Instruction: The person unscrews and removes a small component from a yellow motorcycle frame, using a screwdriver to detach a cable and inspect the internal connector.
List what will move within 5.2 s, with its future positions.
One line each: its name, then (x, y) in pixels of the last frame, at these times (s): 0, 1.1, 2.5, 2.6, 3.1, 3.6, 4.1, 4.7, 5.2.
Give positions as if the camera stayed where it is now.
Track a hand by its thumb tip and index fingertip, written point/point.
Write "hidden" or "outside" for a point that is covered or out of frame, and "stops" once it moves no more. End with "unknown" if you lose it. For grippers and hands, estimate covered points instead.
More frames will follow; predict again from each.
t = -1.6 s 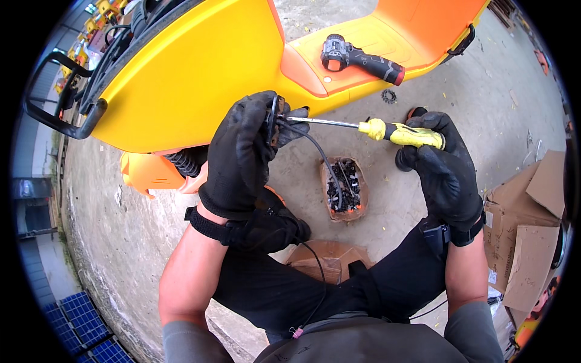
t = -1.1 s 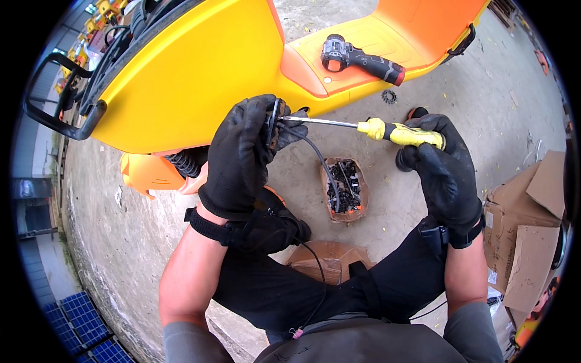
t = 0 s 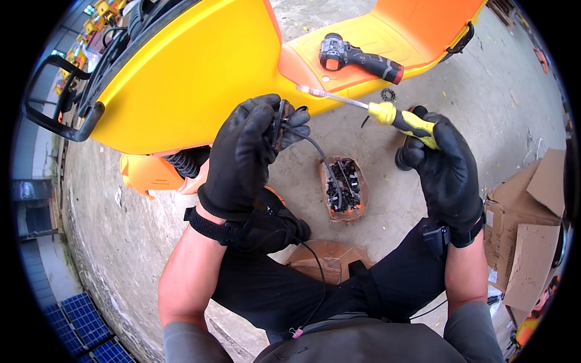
yellow and black screwdriver: (389, 114) (386, 130) (384, 133) (377, 145) (370, 145) (372, 145) (371, 151) (369, 138) (368, 131)
black flanged metal sleeve: (280, 125) (319, 144) (264, 112) (261, 113) (268, 113) stops
cylindrical connector with black cable: (318, 148) (339, 168) (315, 134) (315, 137) (325, 141) (326, 140) (325, 145) (327, 138) (324, 136)
left hand: (260, 106)/(284, 101) (312, 134)/(322, 123) (247, 108)/(266, 93) (239, 106)/(264, 91) (242, 106)/(268, 88) (242, 105)/(266, 84) (251, 101)/(270, 82) (252, 103)/(273, 90) (250, 102)/(270, 91)
right hand: (440, 125)/(419, 120) (363, 154)/(360, 152) (414, 153)/(406, 127) (411, 156)/(402, 135) (402, 165)/(392, 135) (403, 163)/(393, 135) (404, 173)/(389, 149) (427, 126)/(403, 125) (424, 125)/(402, 128)

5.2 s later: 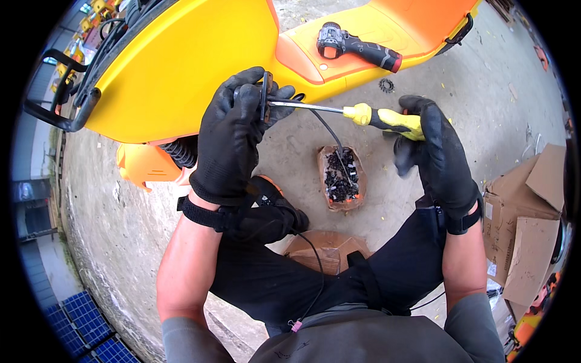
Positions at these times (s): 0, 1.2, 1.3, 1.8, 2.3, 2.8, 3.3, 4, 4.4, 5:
cylindrical connector with black cable: (320, 119) (319, 119) (318, 119) (316, 122) (319, 120) (316, 121) (316, 120) (319, 118) (312, 128) (312, 122)
left hand: (245, 85)/(265, 75) (247, 87)/(268, 77) (248, 87)/(270, 76) (251, 88)/(271, 80) (251, 88)/(268, 83) (247, 88)/(271, 84) (243, 92)/(269, 83) (247, 88)/(272, 88) (255, 92)/(274, 88) (248, 90)/(267, 86)
right hand: (423, 108)/(400, 112) (418, 117)/(407, 105) (419, 115)/(413, 97) (424, 116)/(413, 97) (416, 113)/(406, 101) (422, 115)/(408, 102) (426, 107)/(406, 103) (428, 107)/(413, 94) (428, 112)/(417, 92) (420, 116)/(403, 105)

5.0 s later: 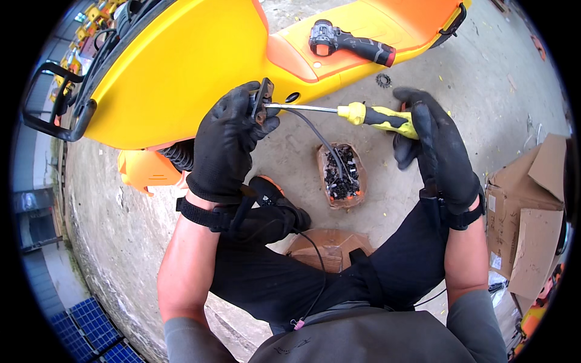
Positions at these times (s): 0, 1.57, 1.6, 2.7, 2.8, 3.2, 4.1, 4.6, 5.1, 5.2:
yellow and black screwdriver: (360, 113) (368, 104) (369, 104) (389, 138) (403, 158) (371, 138) (371, 140) (379, 138) (365, 167) (368, 163)
black flanged metal sleeve: (261, 102) (267, 100) (268, 100) (284, 106) (291, 106) (317, 116) (333, 128) (305, 108) (299, 103) (301, 105)
cylindrical connector with black cable: (307, 121) (319, 115) (319, 115) (327, 112) (332, 116) (302, 114) (313, 122) (337, 110) stops
left hand: (242, 92)/(261, 87) (242, 89)/(263, 84) (242, 89)/(263, 83) (262, 93)/(280, 89) (271, 95)/(286, 91) (306, 116)/(314, 101) (323, 140)/(324, 104) (295, 111)/(299, 94) (284, 105)/(289, 91) (286, 105)/(289, 91)
right hand: (415, 109)/(398, 99) (424, 113)/(409, 95) (425, 113)/(411, 93) (432, 122)/(426, 109) (413, 126)/(410, 116) (346, 141)/(345, 132) (345, 150)/(344, 145) (351, 146)/(357, 142) (359, 171)/(359, 165) (360, 170)/(360, 162)

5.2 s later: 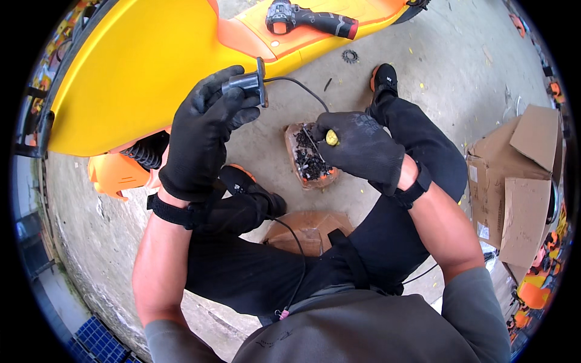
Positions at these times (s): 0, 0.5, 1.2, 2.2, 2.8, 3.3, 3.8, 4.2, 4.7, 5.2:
yellow and black screwdriver: (332, 138) (358, 150) (359, 150) (375, 132) (365, 154) (357, 152) (353, 153) (353, 158) (357, 108) (354, 152)
black flanged metal sleeve: (251, 83) (270, 93) (318, 90) (375, 44) (348, 78) (325, 90) (316, 111) (311, 116) (317, 104) (313, 106)
cylindrical connector with black cable: (291, 80) (291, 94) (257, 91) (236, 86) (246, 69) (269, 85) (280, 117) (285, 116) (282, 100) (289, 112)
left hand: (234, 85)/(239, 72) (262, 106)/(257, 83) (248, 99)/(251, 72) (174, 83)/(217, 66) (190, 75)/(230, 84) (228, 83)/(253, 81) (258, 97)/(287, 96) (277, 113)/(292, 93) (272, 110)/(278, 92) (274, 118)/(282, 96)
right hand: (323, 146)/(324, 137) (324, 105)/(318, 82) (332, 101)/(316, 81) (394, 59)/(373, 33) (361, 95)/(343, 55) (331, 100)/(323, 72) (323, 97)/(312, 94) (318, 104)/(311, 101) (325, 99)/(318, 90) (325, 100)/(317, 92)

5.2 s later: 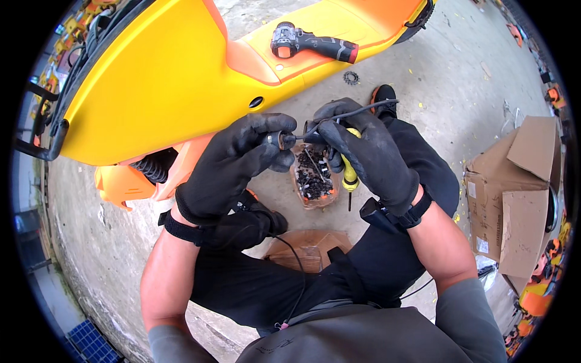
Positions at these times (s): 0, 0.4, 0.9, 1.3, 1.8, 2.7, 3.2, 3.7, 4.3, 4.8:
yellow and black screwdriver: (350, 175) (350, 177) (344, 189) (336, 192) (335, 187) (349, 142) (348, 144) (346, 174) (349, 174) (348, 179)
black flanged metal sleeve: (314, 132) (323, 119) (310, 147) (308, 150) (304, 147) (300, 136) (301, 144) (288, 138) (299, 145) (300, 142)
cylindrical connector with black cable: (292, 139) (248, 107) (302, 103) (290, 107) (294, 111) (314, 112) (284, 102) (286, 109) (290, 115) (291, 118)
left hand: (278, 145)/(286, 123) (239, 115)/(246, 101) (290, 168)/(296, 125) (302, 175)/(303, 129) (296, 161)/(295, 130) (292, 152)/(291, 148) (274, 136)/(284, 125) (266, 133)/(272, 136) (278, 138)/(279, 142) (279, 136)/(284, 141)
right hand: (325, 128)/(317, 119) (336, 121)/(320, 101) (328, 137)/(306, 117) (322, 134)/(303, 139) (319, 131)/(308, 141) (318, 142)/(315, 131) (319, 145)/(316, 136) (323, 141)/(314, 135) (319, 144)/(317, 136) (317, 139)/(319, 136)

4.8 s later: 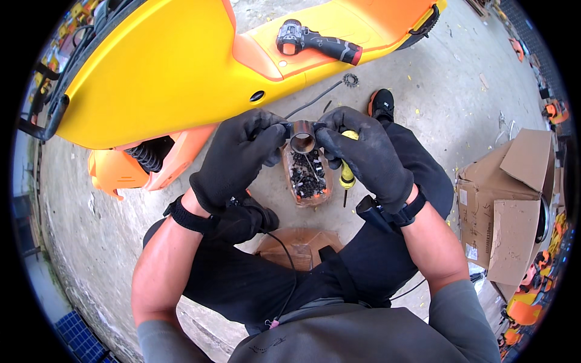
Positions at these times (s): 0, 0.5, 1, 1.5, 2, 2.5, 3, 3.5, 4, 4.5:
yellow and black screwdriver: (348, 175) (345, 179) (335, 149) (337, 144) (331, 148) (352, 138) (330, 153) (347, 166) (329, 149) hidden
black flanged metal sleeve: (302, 136) (298, 145) (297, 136) (311, 145) (306, 151) (274, 117) (293, 132) (270, 115) (301, 147) (300, 148)
cylindrical connector with black cable: (296, 112) (355, 108) (295, 106) (312, 118) (315, 120) (281, 92) (300, 107) (278, 95) (313, 115) (312, 114)
left hand: (283, 128)/(287, 134) (290, 167)/(297, 138) (285, 127)/(289, 132) (299, 149)/(303, 141) (298, 147)/(303, 132) (264, 113)/(272, 107) (284, 128)/(289, 119) (268, 117)/(273, 108) (293, 152)/(297, 124) (291, 150)/(296, 124)
right hand: (320, 134)/(321, 132) (317, 143)/(315, 140) (306, 148)/(308, 132) (309, 145)/(317, 142) (308, 152)/(312, 144) (322, 137)/(316, 134) (302, 155)/(291, 138) (322, 127)/(322, 132) (305, 152)/(303, 151) (301, 154)/(296, 151)

